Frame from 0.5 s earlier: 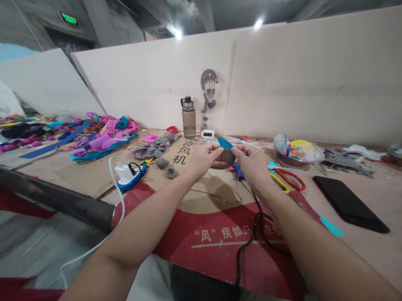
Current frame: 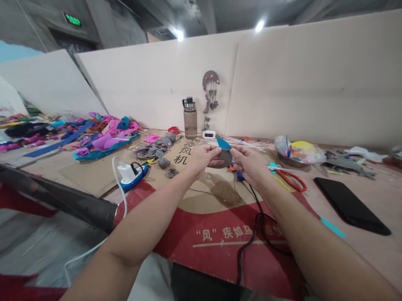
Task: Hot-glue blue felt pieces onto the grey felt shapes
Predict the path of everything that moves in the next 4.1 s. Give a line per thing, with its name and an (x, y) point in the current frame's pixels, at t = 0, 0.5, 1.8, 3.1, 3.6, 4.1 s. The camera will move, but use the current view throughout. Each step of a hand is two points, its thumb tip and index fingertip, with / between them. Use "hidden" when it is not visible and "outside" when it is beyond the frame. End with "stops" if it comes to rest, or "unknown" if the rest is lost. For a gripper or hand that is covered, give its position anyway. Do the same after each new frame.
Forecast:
grey felt shape with blue felt piece and string: (225, 151) (212, 143) (205, 139) stops
blue hot glue gun: (239, 173) hidden (235, 141) (232, 143) (236, 142) (235, 155)
left hand: (223, 148)/(221, 151) (211, 142)/(211, 143) (204, 137)/(202, 139) stops
right hand: (228, 149)/(230, 150) (219, 157)/(217, 165) (228, 154)/(231, 146) (228, 154)/(230, 140) (230, 154)/(232, 140) (228, 163)/(231, 161)

